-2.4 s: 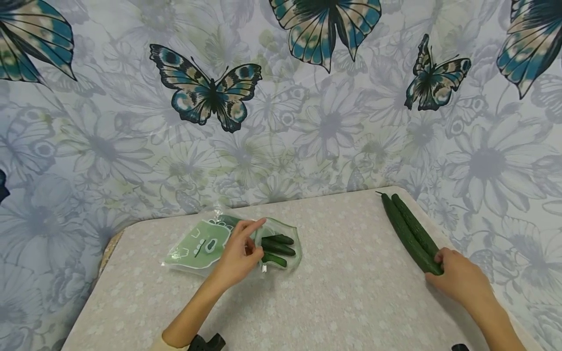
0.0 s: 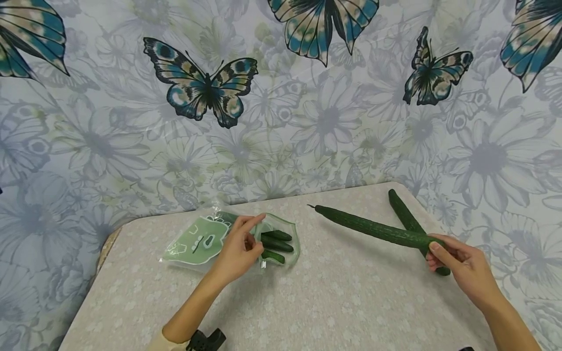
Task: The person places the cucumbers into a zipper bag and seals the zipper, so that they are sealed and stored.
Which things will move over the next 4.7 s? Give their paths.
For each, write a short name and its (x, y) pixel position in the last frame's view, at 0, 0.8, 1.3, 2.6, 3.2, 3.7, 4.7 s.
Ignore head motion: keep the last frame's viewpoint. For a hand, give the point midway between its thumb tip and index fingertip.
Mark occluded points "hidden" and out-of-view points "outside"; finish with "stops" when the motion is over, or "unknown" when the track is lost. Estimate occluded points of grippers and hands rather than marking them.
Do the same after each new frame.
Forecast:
long green cucumber with thin stem: (378, 230) (334, 246) (301, 247) (267, 253) (266, 253) (222, 254) (224, 259)
left hand: (256, 228) (256, 228) (256, 229) (259, 232) (258, 232) (260, 231) (266, 240)
right hand: (419, 242) (383, 245) (348, 242) (282, 246) (263, 247) (267, 258) (327, 260)

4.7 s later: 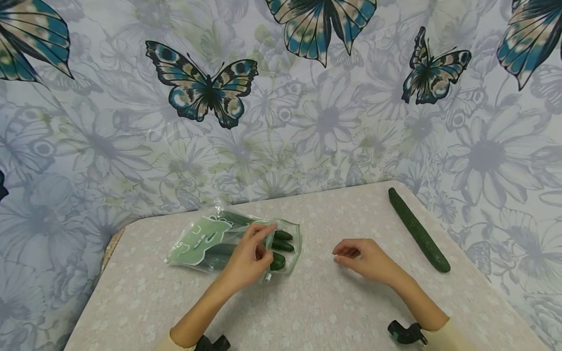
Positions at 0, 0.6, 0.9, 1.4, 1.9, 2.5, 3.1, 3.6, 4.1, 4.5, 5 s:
long dark green cucumber: (418, 231) (418, 231) (417, 230) (416, 229) (417, 229) (423, 218) (425, 217) (410, 222) (395, 228) (382, 230) (363, 234)
right hand: (327, 257) (403, 244) (423, 246) (427, 256) (429, 255) (443, 235) (449, 229) (439, 232) (427, 237) (417, 238) (399, 237)

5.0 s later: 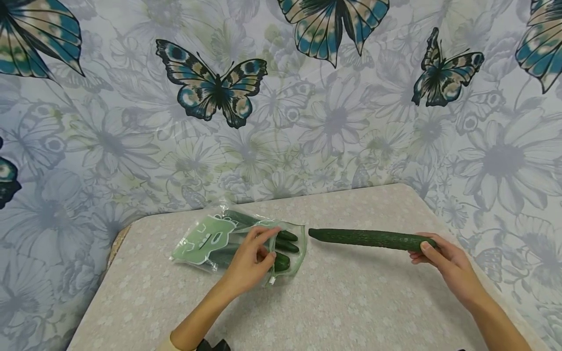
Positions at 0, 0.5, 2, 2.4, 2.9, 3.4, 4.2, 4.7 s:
long dark green cucumber: (373, 239) (359, 240) (280, 238) (276, 240) (277, 244) (270, 242) hidden hidden
left hand: (271, 240) (271, 238) (270, 238) (269, 237) (269, 236) (270, 237) (276, 255) (255, 280)
right hand: (408, 242) (398, 239) (305, 236) (291, 241) (297, 247) (275, 245) (296, 255) (291, 277)

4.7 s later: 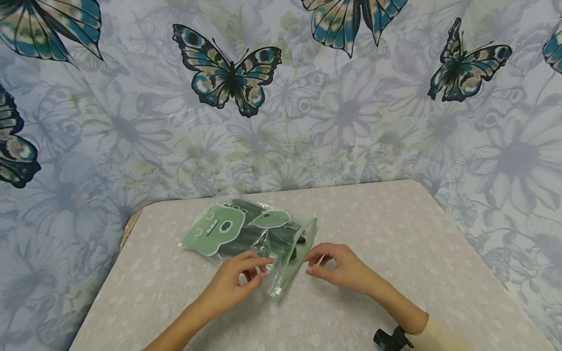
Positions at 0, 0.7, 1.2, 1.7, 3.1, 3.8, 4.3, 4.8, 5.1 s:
clear zipper bag with green cartoon print: (252, 239) (253, 238) (250, 236) (249, 235) (250, 233) (250, 232) (251, 231) (256, 229) (263, 229)
left hand: (262, 269) (259, 290) (257, 286) (258, 281) (259, 275) (257, 271) (262, 269) (277, 264) (294, 255)
right hand: (299, 267) (274, 294) (268, 281) (269, 279) (283, 264) (292, 252) (300, 243) (310, 228) (314, 216)

